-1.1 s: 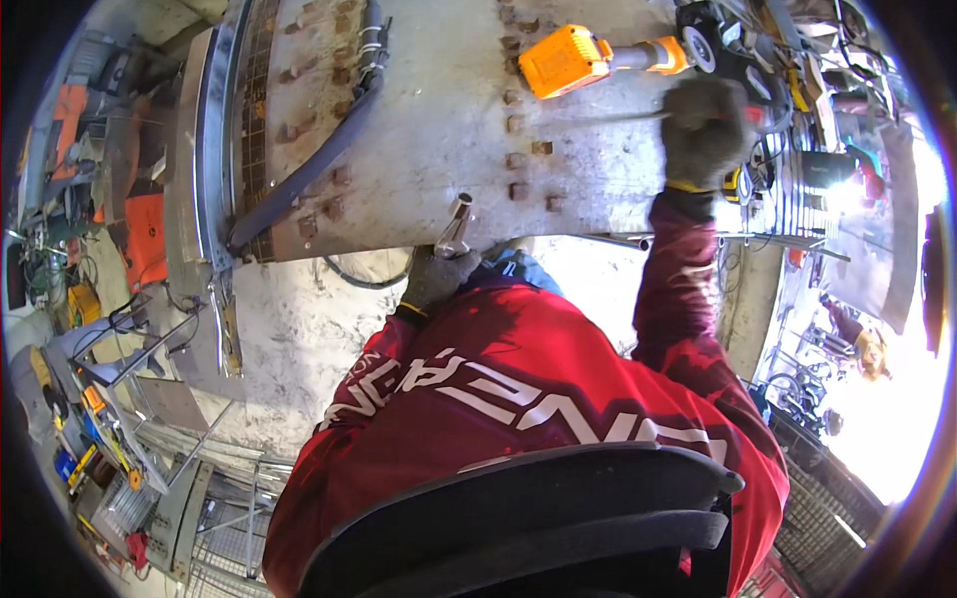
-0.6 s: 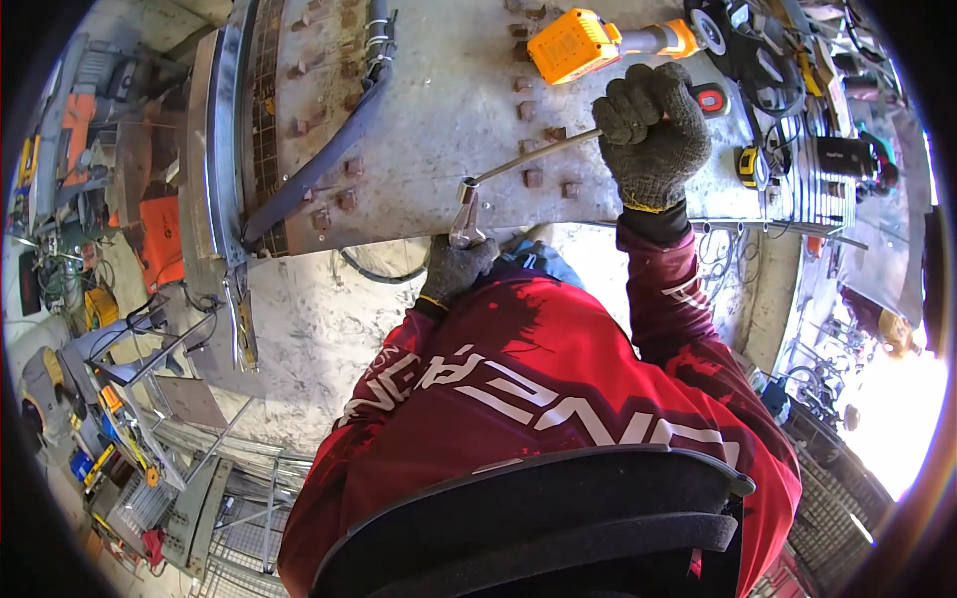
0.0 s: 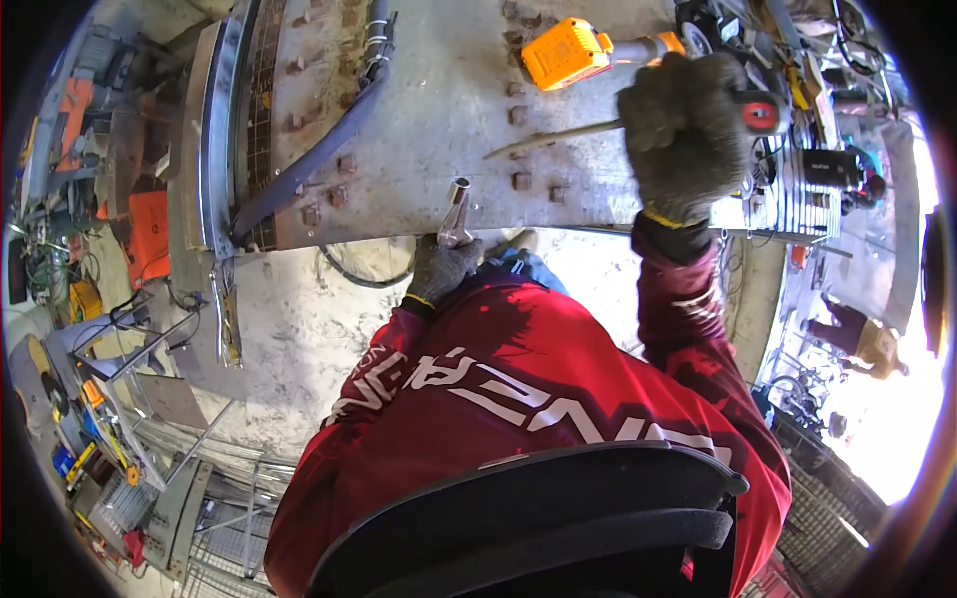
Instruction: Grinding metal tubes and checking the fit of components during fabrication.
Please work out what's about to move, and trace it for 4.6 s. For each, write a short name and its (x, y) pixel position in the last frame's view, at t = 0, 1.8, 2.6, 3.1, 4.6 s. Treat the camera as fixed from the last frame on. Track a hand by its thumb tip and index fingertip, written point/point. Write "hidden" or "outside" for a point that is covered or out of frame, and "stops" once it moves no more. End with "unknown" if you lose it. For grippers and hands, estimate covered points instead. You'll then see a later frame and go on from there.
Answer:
round file with red handle: (625, 124) (551, 144) (606, 80) (616, 117) (637, 63)
short round metal tube: (459, 191) (481, 197) (482, 198) (485, 201) (477, 204)
left hand: (479, 241)/(473, 254) (483, 240)/(472, 239) (482, 246)/(468, 247) (486, 246)/(476, 226) (481, 248)/(471, 239)
right hand: (710, 82)/(708, 108) (583, 82)/(592, 100) (714, 41)/(701, 68) (695, 62)/(696, 85) (722, 14)/(712, 45)

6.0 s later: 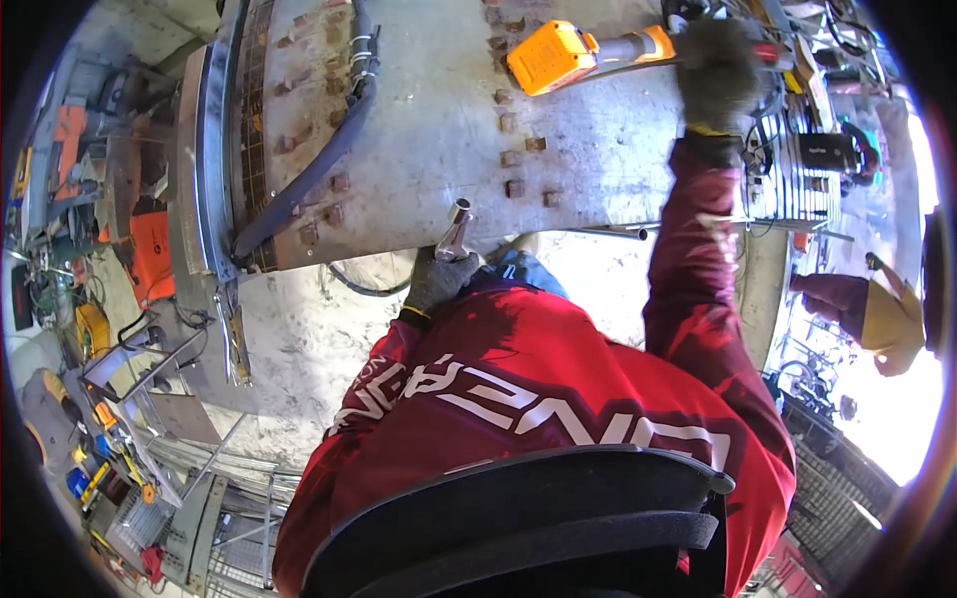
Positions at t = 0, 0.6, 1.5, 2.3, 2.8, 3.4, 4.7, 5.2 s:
round file with red handle: (670, 61) (615, 122) (615, 122) (615, 122) (615, 122) hidden hidden hidden
locking pliers: (452, 244) (489, 235) (593, 316) (448, 121) (496, 258) hidden hidden hidden
short round metal tube: (461, 211) (503, 170) (669, 280) (697, 275) (576, 376) (513, 540) hidden outside
left hand: (472, 260)/(464, 270) (505, 257)/(495, 262) (547, 343)/(538, 315) (398, 153)/(408, 142) (540, 374)/(588, 374) (505, 540)/(513, 546) (549, 580)/(547, 575) outside/(570, 597)
right hand: (723, 30)/(711, 46) (537, 177)/(526, 136) (649, 291)/(653, 275) (720, 290)/(705, 254) (569, 380)/(549, 378) (511, 543)/(508, 532) outside (488, 595)/(484, 596)

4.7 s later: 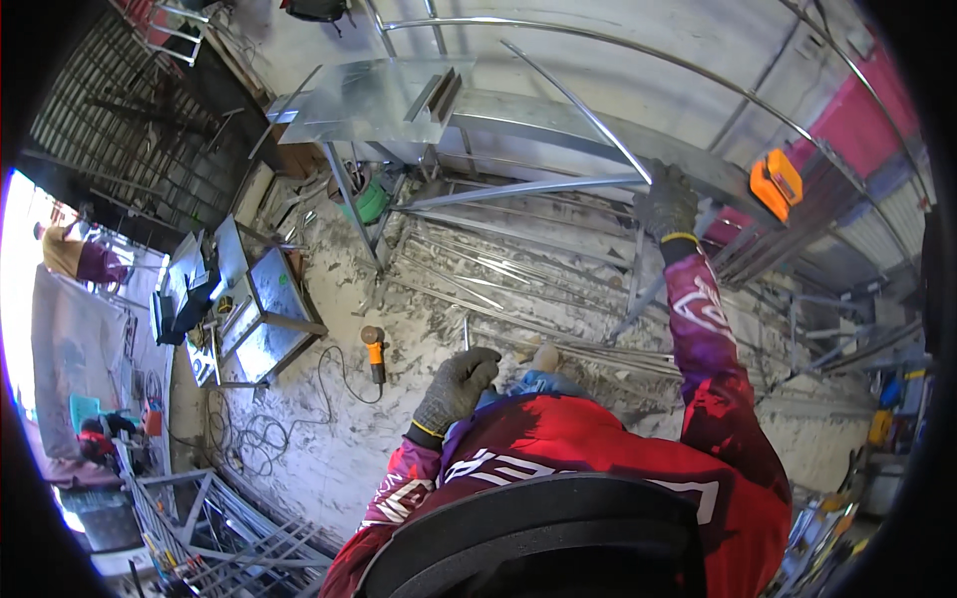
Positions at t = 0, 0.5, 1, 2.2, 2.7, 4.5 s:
short round metal tube: hidden (468, 201) (409, 132) hidden hidden hidden
long shiny steel tube: (586, 112) (588, 166) (522, 189) (579, 116) (590, 145) (621, 175)
left hand: (497, 369)/(499, 359) (470, 189)/(471, 199) (382, 128)/(400, 130) (449, 134)/(451, 137) (557, 182)/(562, 184) (580, 264)/(586, 263)
right hand: (647, 193)/(661, 163) (645, 267)/(654, 266) (605, 277)/(615, 279) (638, 295)/(652, 299) (628, 304)/(633, 298) (644, 269)/(646, 265)

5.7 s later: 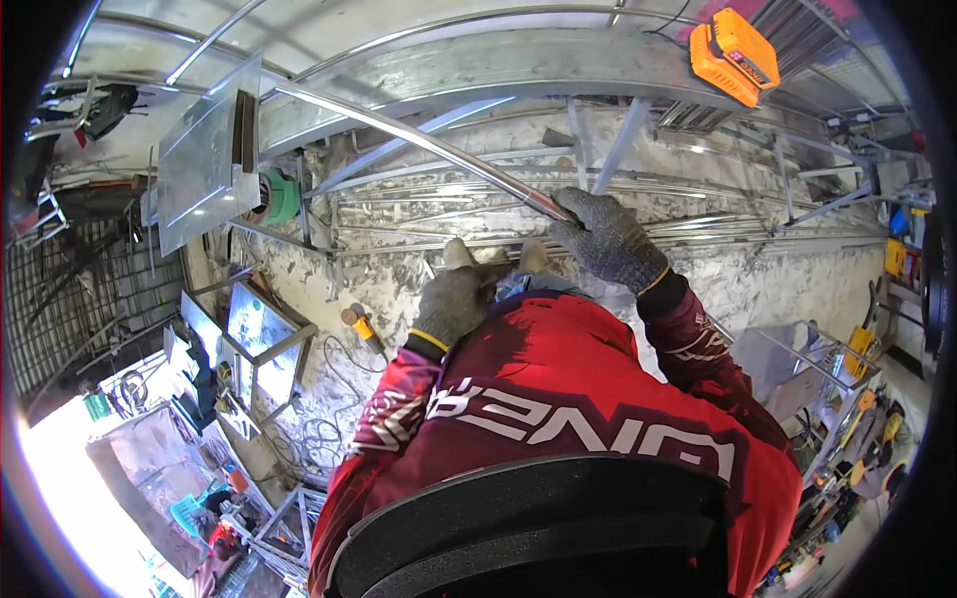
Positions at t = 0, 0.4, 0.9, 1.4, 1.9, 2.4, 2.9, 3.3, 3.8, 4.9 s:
long shiny steel tube: (501, 179) (487, 193) (489, 189) (489, 201) (479, 204) (469, 165) (453, 139) (436, 135) (428, 121) (456, 110)
short square metal tube: (251, 133) (251, 133) (251, 133) (251, 133) (251, 133) (251, 133) (251, 133) (259, 138) (257, 147) (284, 125)
left hand: (490, 289)/(491, 253) (536, 265)/(534, 211) (518, 256)/(523, 195) (373, 199)/(338, 150) (374, 208)/(336, 159) (298, 222)/(286, 210) (267, 169)/(245, 171) (273, 181)/(260, 175) (263, 186)/(258, 188) (280, 137)/(281, 133)
right hand: (554, 226)/(566, 219) (545, 234)/(549, 220) (552, 232)/(554, 216) (584, 245)/(585, 230) (582, 242)/(587, 228) (566, 207)/(567, 186) (544, 160)/(541, 144) (525, 148)/(533, 136) (511, 116)/(509, 98) (538, 117)/(531, 98)

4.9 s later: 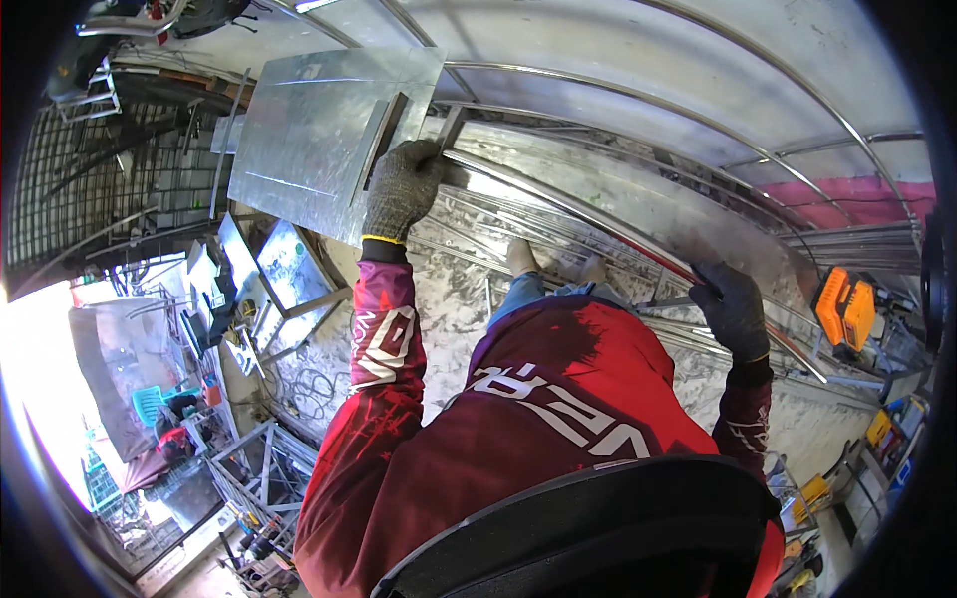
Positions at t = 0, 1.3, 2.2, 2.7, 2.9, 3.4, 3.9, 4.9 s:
left hand: (437, 160)/(436, 151) (437, 158)/(438, 160) (373, 141)/(365, 138) (383, 164)/(373, 159) (382, 165)/(375, 161) (388, 141)/(385, 133) (418, 144)/(412, 133) (438, 186)/(433, 179)

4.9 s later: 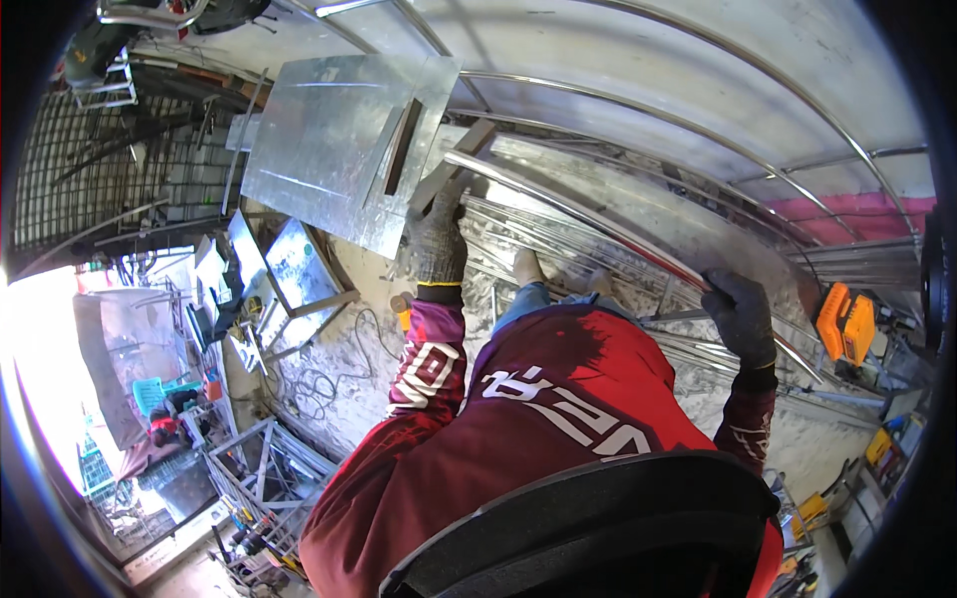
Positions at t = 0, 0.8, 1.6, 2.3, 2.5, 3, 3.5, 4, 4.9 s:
long shiny steel tube: (636, 239) (647, 238) (705, 208) (677, 196) (675, 191) (696, 176) (708, 140) (714, 125) (712, 97)
short square metal tube: (452, 164) (462, 151) (462, 151) (462, 151) (462, 151) (464, 146) (473, 145) (473, 152) (470, 152)
short square metal tube: (402, 147) (398, 149) (397, 152) (399, 130) (413, 140) (430, 152) (441, 150) stops
left hand: (449, 194)/(444, 187) (381, 163)/(373, 159) (366, 152)/(345, 154) (416, 159)/(405, 150) (433, 172)/(420, 158) (459, 173)/(448, 158) (464, 169)/(461, 161) (469, 160)/(459, 166) (464, 162)/(454, 159)
right hand: (707, 298)/(708, 275) (715, 295)/(717, 273) (776, 265)/(775, 230) (748, 247)/(749, 216) (748, 242)/(748, 210) (772, 211)/(765, 180) (798, 165)/(782, 127) (805, 141)/(783, 93) (790, 117)/(799, 91)

